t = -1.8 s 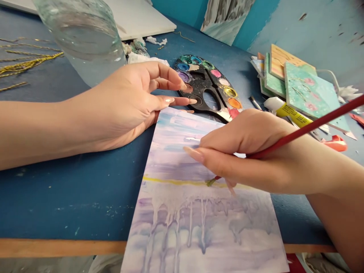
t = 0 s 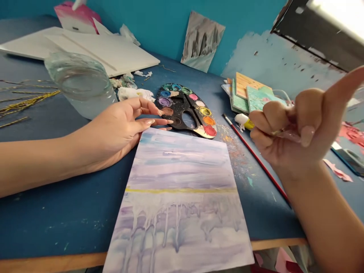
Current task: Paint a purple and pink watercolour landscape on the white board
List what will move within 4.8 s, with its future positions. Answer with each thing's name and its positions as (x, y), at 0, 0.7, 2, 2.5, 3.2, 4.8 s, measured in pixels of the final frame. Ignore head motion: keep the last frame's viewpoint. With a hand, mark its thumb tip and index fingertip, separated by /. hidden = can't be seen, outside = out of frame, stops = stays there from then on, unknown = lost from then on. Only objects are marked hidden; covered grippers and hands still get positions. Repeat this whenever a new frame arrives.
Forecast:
short thin red paintbrush: (296, 125) (308, 119) (271, 120) (237, 116) (158, 108) (147, 93)
right hand: (360, 61)/(307, 135) (294, 74)/(271, 119) (256, 95)/(246, 118) (283, 83)/(266, 114) (184, 119)/(132, 58) unknown

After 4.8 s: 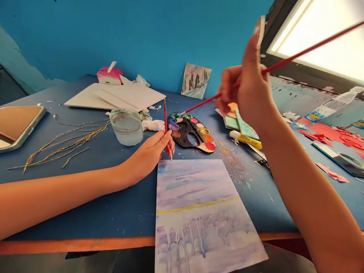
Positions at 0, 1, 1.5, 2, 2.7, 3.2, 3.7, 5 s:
long red flat paintbrush: (270, 69) (229, 91) (266, 101) (232, 152) (220, 158) (219, 160) (233, 152) (160, 12)
right hand: (244, 33)/(224, 92) (177, 97)/(187, 120) (201, 93)/(219, 124) (193, 148)/(207, 170) (192, 151)/(207, 172) (196, 150)/(208, 173) (219, 129)/(229, 155) (124, 27)/(137, 66)

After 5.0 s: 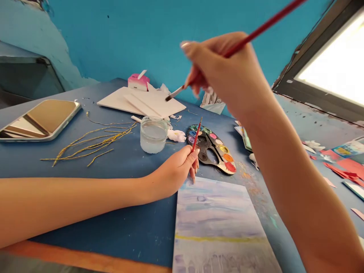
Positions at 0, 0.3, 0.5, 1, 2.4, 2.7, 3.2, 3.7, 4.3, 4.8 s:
long red flat paintbrush: (242, 43) (254, 101) (248, 103) (244, 96) (269, 195) (280, 192) (305, 194) (278, 184) (315, 203) hidden
right hand: (184, 47)/(186, 84) (203, 109)/(205, 125) (201, 112)/(205, 128) (196, 111)/(202, 124) (226, 175)/(232, 204) (236, 173)/(244, 202) (272, 166)/(283, 196) (221, 167)/(233, 198) (270, 181)/(287, 211) unknown

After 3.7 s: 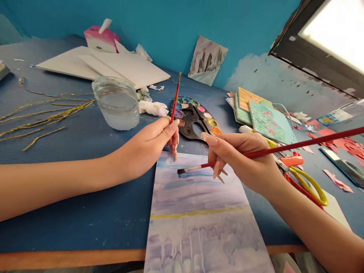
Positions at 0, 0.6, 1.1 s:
long red flat paintbrush: (273, 150) (306, 168) hidden
right hand: (201, 135)/(216, 172) (259, 151)/(272, 179) unknown

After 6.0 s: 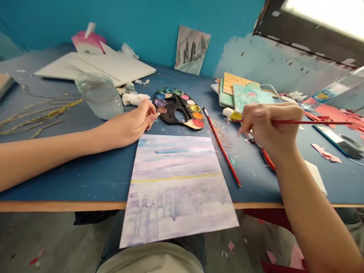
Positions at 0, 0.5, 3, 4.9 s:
short thin red paintbrush: (296, 122) (244, 220) hidden hidden
left hand: (155, 115)/(151, 118) (141, 126)/(135, 137) (139, 256)/(154, 249) (140, 258)/(155, 250)
right hand: (255, 107)/(247, 135) (187, 240)/(230, 211) unknown

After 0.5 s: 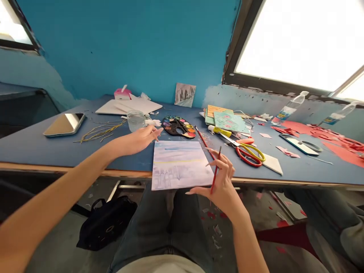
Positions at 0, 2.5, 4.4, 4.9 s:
purple and pink painted board: (181, 163) (185, 174) stops
left hand: (162, 130)/(157, 137) (157, 213)/(166, 219) stops

